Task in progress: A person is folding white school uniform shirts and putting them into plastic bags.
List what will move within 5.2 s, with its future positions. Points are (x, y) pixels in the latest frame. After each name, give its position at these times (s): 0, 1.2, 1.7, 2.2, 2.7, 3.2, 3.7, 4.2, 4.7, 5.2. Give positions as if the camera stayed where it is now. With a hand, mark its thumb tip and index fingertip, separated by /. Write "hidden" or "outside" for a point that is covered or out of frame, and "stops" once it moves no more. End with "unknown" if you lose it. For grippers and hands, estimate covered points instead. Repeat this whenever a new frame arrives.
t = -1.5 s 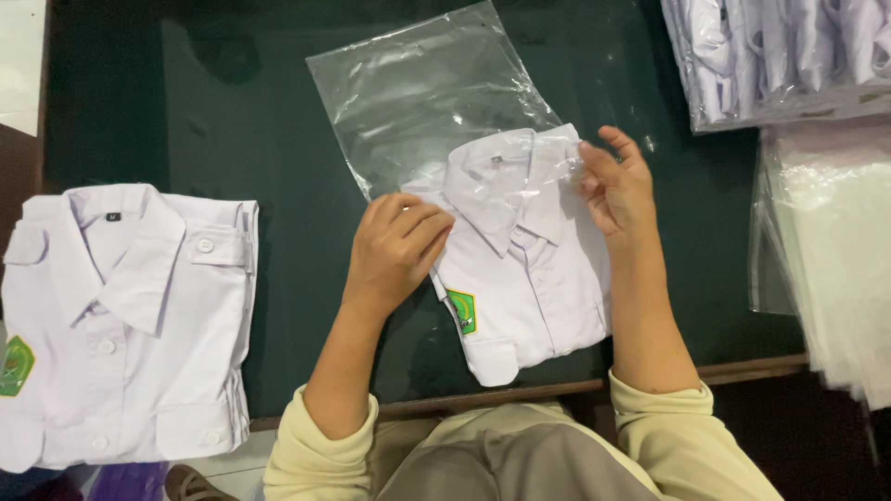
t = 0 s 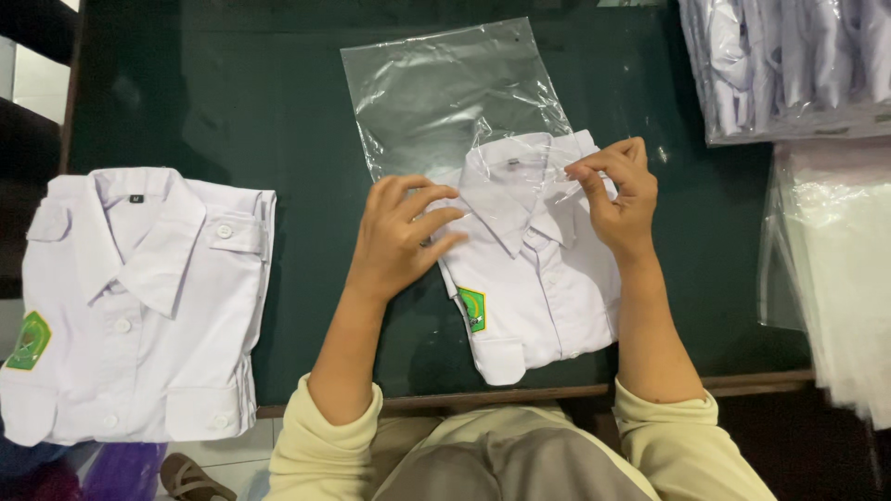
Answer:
folded white uniform shirt: (529, 259) (529, 259) (529, 259) (529, 259) (529, 259) (529, 259) (530, 261) (640, 292) (646, 309) (644, 314)
clear plastic bag: (459, 118) (462, 128) (475, 133) (474, 155) (473, 199) (448, 212) (396, 227) (420, 259) stops
left hand: (470, 240)/(462, 219) (459, 224)/(458, 225) (516, 275)/(503, 275) (502, 247)/(498, 253) (503, 352)/(485, 338) (443, 314)/(458, 283) (435, 308)/(412, 283) (542, 357)/(524, 307) (593, 323)/(559, 293) (611, 311)/(550, 279)
right hand: (578, 175)/(569, 182) (554, 201)/(579, 161) (513, 210)/(511, 209) (530, 200)/(515, 209) (501, 307)/(488, 303) (490, 311)/(472, 300) (563, 228)/(617, 202) (656, 250)/(686, 230) (658, 286)/(697, 261) (655, 290)/(701, 265)

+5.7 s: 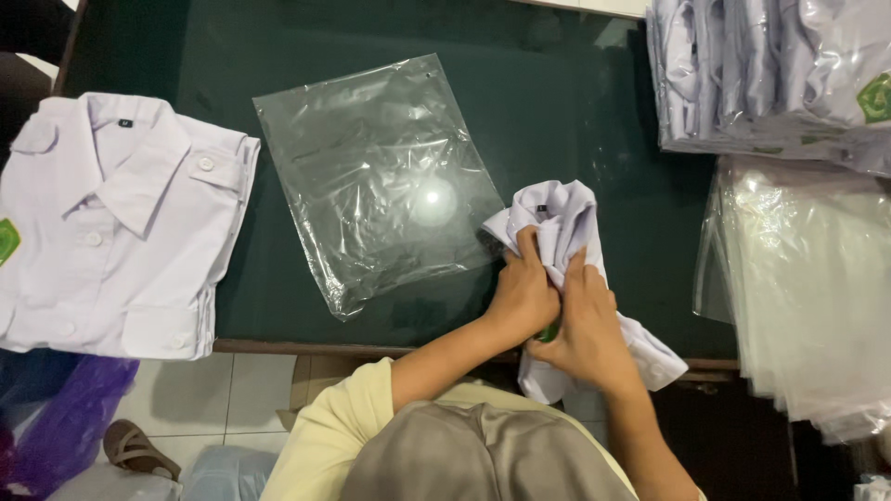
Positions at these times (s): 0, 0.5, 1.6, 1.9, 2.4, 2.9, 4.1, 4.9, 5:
folded white uniform shirt: (568, 278) (603, 270) (560, 301) (544, 316) (525, 305) (546, 284) (542, 280) (518, 303) (515, 303)
clear plastic bag: (379, 181) (379, 181) (399, 172) (411, 175) (377, 189) (359, 207) (379, 208) (408, 204) (416, 199)
left hand: (547, 293)/(539, 246) (509, 306)/(524, 249) (455, 242)/(465, 239) (463, 232)/(474, 234) (449, 229)/(463, 201) (459, 245)/(469, 220) (442, 243)/(457, 211) (451, 262)/(472, 230) (449, 268)/(471, 232)
right hand: (533, 350)/(582, 254) (574, 283)/(604, 236) (559, 304)/(558, 280) (553, 337)/(546, 306) (521, 335)/(518, 298) (543, 314)/(535, 285) (538, 300)/(522, 267) (509, 327)/(498, 292) (510, 324)/(492, 292)

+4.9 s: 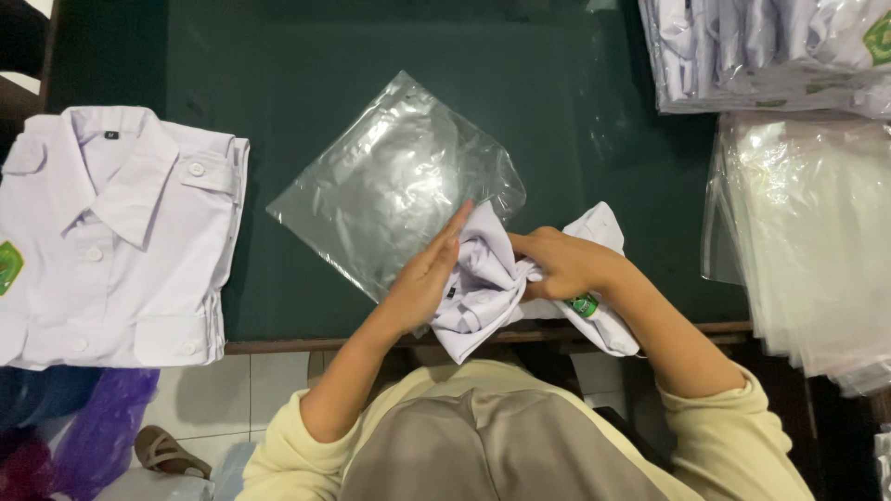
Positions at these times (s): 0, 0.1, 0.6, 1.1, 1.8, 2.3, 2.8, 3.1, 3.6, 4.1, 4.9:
folded white uniform shirt: (522, 283) (520, 283) (526, 279) (525, 270) (548, 284) (502, 282) (511, 281) (516, 287) (536, 268) (539, 265) (545, 226)
clear plastic bag: (397, 192) (405, 187) (402, 176) (385, 190) (398, 183) (426, 198) (413, 187) (401, 189) (400, 187) (401, 190) (492, 135)
left hand: (450, 247)/(469, 213) (449, 254)/(469, 216) (448, 275)/(456, 229) (439, 286)/(463, 248) (436, 226)/(445, 195) (435, 231)/(451, 221) (418, 231)/(441, 213) (378, 224)/(393, 210) (405, 246)/(439, 236) (430, 274)/(464, 208) (552, 299)/(570, 259)
right hand: (515, 307)/(501, 274) (516, 304)/(495, 274) (514, 294)/(479, 217) (525, 276)/(491, 202) (579, 295)/(558, 251) (504, 305)/(485, 245) (517, 298)/(500, 245) (529, 300)/(513, 246) (543, 274)/(525, 214) (530, 269)/(505, 219) (552, 219)/(557, 194)

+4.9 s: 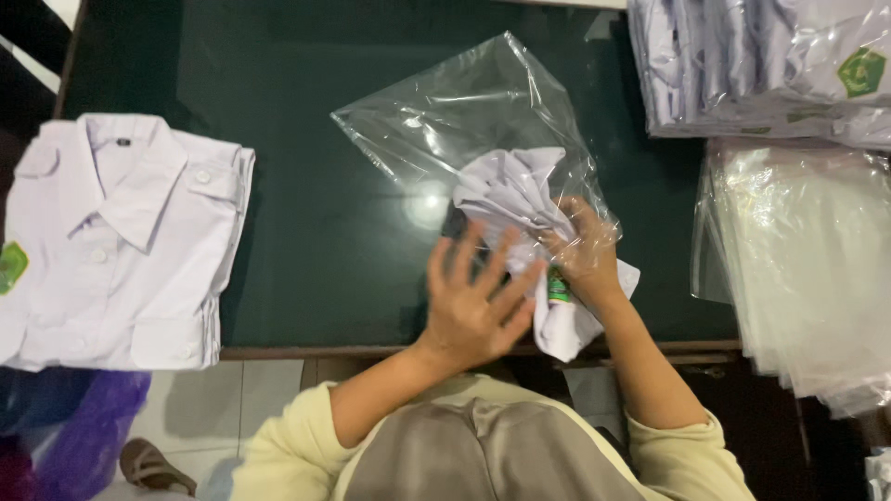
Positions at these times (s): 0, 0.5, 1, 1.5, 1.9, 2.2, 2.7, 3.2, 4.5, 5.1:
folded white uniform shirt: (537, 239) (549, 227) (551, 229) (588, 258) (586, 252) (588, 249) (589, 241) (624, 237) (519, 226) (506, 212)
clear plastic bag: (487, 150) (516, 179) (562, 208) (605, 237) (601, 223) (599, 232) (604, 230) (628, 228) (515, 202) (498, 192)
left hand: (542, 309)/(560, 270) (579, 358)/(621, 342) (622, 399)/(634, 372) (560, 292)/(530, 209) (600, 355)/(608, 320) (621, 369)/(618, 349) (641, 358)/(633, 326) (618, 382)/(609, 371) (487, 299)/(468, 268) (499, 294)/(456, 254)
right hand: (545, 233)/(550, 209) (561, 234)/(587, 219) (576, 246)/(591, 228) (615, 270)/(622, 247) (607, 279)/(617, 260) (608, 257)/(621, 239) (598, 236)/(617, 221) (634, 246)/(644, 228) (485, 254)/(466, 217) (455, 240)/(443, 201)

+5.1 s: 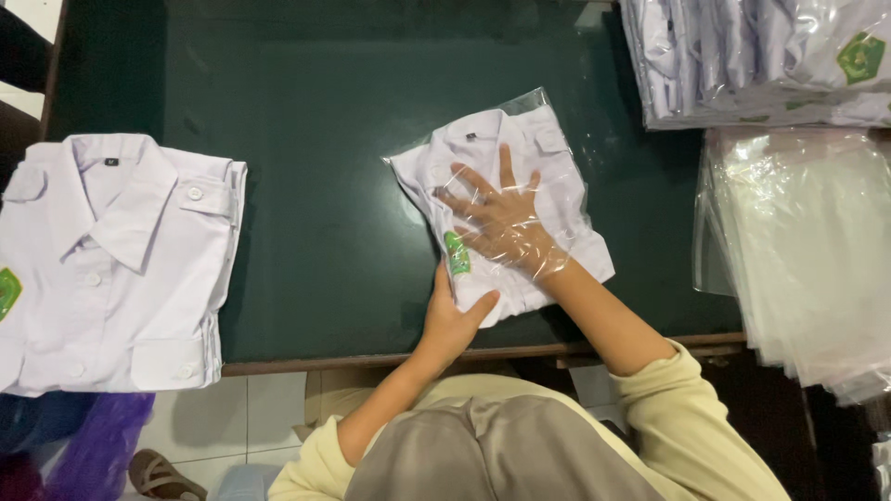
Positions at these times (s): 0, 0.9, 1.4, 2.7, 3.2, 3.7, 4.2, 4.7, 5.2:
folded white uniform shirt: (504, 212) (497, 209) (496, 208) (452, 198) (498, 203) (492, 123) (440, 170) (436, 159) (439, 156)
clear plastic bag: (494, 192) (492, 196) (490, 198) (439, 182) (492, 197) (492, 117) (435, 160) (432, 151) (433, 150)
left hand: (501, 296)/(455, 256) (453, 280)/(424, 247) (441, 269)/(419, 243) (421, 271)/(412, 269) (353, 190)/(355, 169) (349, 93)/(341, 90) (380, 268)/(371, 253) (408, 253)/(386, 243) (420, 265)/(405, 271)
right hand: (453, 242)/(439, 203) (468, 286)/(446, 241) (479, 324)/(461, 264) (550, 197)/(557, 205) (634, 190)/(633, 177) (616, 128)/(618, 109) (531, 258)/(544, 218) (461, 237)/(430, 214) (466, 222)/(434, 210)

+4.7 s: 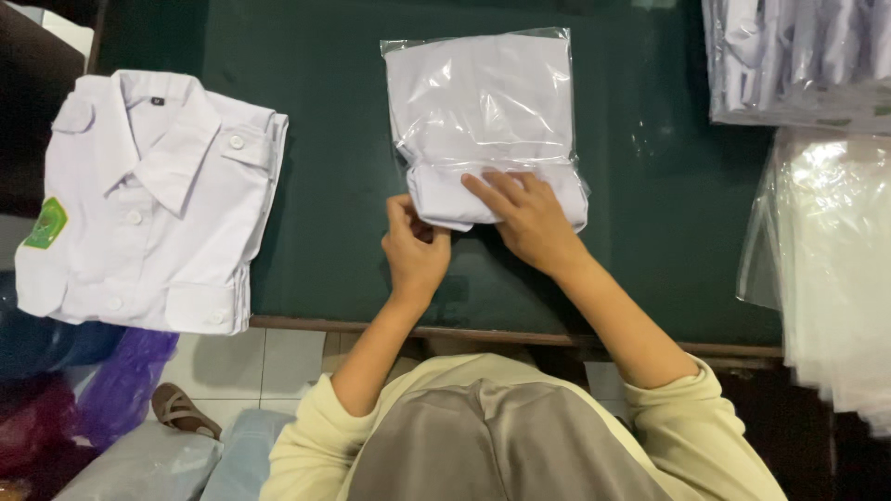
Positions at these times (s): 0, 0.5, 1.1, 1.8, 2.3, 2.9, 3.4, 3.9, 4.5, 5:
left hand: (444, 227)/(423, 214) (455, 241)/(439, 245) (436, 238)/(440, 237) (427, 237)/(431, 238) (438, 267)/(440, 268) (489, 262)/(487, 227) (572, 206)/(578, 165) (573, 200)/(579, 163) (557, 222)/(562, 172) (550, 218)/(546, 207)
right hand: (499, 217)/(471, 189) (508, 201)/(476, 186) (496, 237)/(471, 196) (484, 217)/(454, 191) (489, 249)/(450, 200) (603, 201)/(608, 186) (586, 191)/(587, 191) (580, 203)/(571, 198) (571, 209)/(573, 218) (573, 204)/(579, 214)

